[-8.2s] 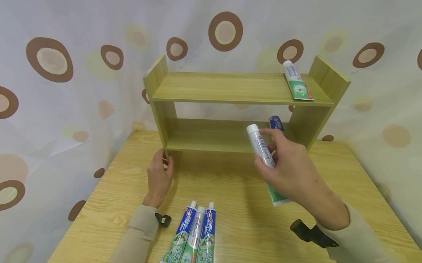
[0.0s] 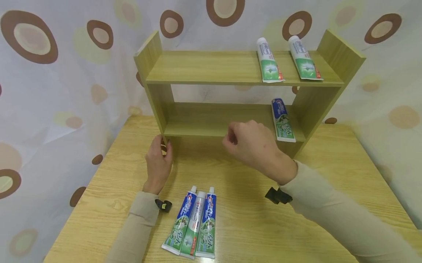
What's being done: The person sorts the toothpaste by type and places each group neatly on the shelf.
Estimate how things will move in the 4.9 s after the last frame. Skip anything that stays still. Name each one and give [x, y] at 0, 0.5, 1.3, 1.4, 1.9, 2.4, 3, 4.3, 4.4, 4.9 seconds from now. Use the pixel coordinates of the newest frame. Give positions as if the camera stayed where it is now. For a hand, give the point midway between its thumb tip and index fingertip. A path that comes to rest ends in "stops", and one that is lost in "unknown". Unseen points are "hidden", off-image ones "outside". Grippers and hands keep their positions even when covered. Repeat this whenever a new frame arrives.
blue and green toothpaste tube: [208, 222] [208, 222] [208, 222] [208, 222] [208, 222] [208, 222] [208, 224] [219, 222] [219, 219] [225, 202]
right hand: [234, 142] [227, 152] [221, 168] [219, 170] [214, 180] [211, 190] [211, 198] [215, 198] [215, 195] [221, 180]

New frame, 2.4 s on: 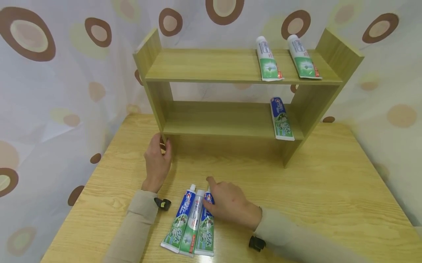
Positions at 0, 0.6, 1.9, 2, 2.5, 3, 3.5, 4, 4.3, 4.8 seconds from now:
blue and green toothpaste tube: [207, 221] [207, 222] [218, 220] [219, 217] [225, 201] [231, 186] [238, 175] [243, 168] [247, 163] [252, 144]
right hand: [211, 188] [210, 197] [214, 196] [214, 193] [220, 179] [227, 166] [234, 156] [238, 148] [242, 143] [249, 127]

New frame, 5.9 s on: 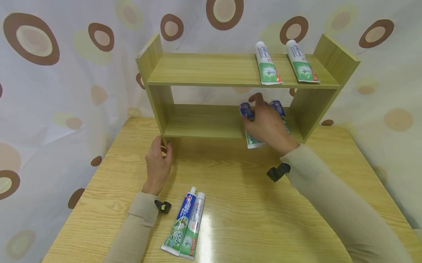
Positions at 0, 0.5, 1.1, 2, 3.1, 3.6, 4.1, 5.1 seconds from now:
right hand: [251, 109] [250, 106] [252, 105] [251, 109] [248, 118] [237, 135] [228, 145] [207, 178]

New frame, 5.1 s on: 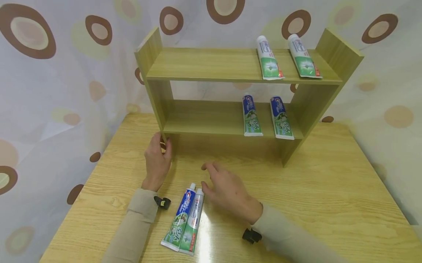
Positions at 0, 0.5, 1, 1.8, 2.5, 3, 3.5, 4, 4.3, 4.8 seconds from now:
white and green toothpaste tube: [194, 222] [194, 222] [193, 222] [197, 223] [200, 223] [203, 223] [207, 216] [213, 193] [215, 184] [218, 172]
right hand: [207, 175] [205, 184] [200, 196] [197, 201] [200, 202] [201, 200] [204, 193] [210, 175] [211, 167] [215, 155]

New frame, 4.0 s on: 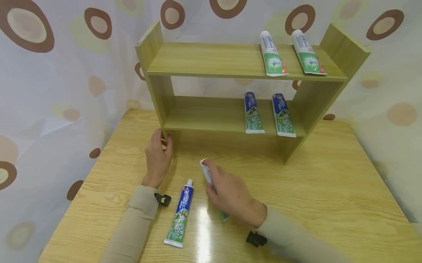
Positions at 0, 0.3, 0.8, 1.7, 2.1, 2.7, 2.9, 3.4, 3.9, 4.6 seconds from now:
white and green toothpaste tube: [214, 191] [216, 182] [220, 170] [220, 138] [221, 113] [219, 88] [218, 88] [213, 74] [212, 62] hidden
right hand: [211, 172] [213, 164] [217, 152] [215, 117] [214, 92] [212, 68] [212, 67] [208, 53] [208, 42] unknown

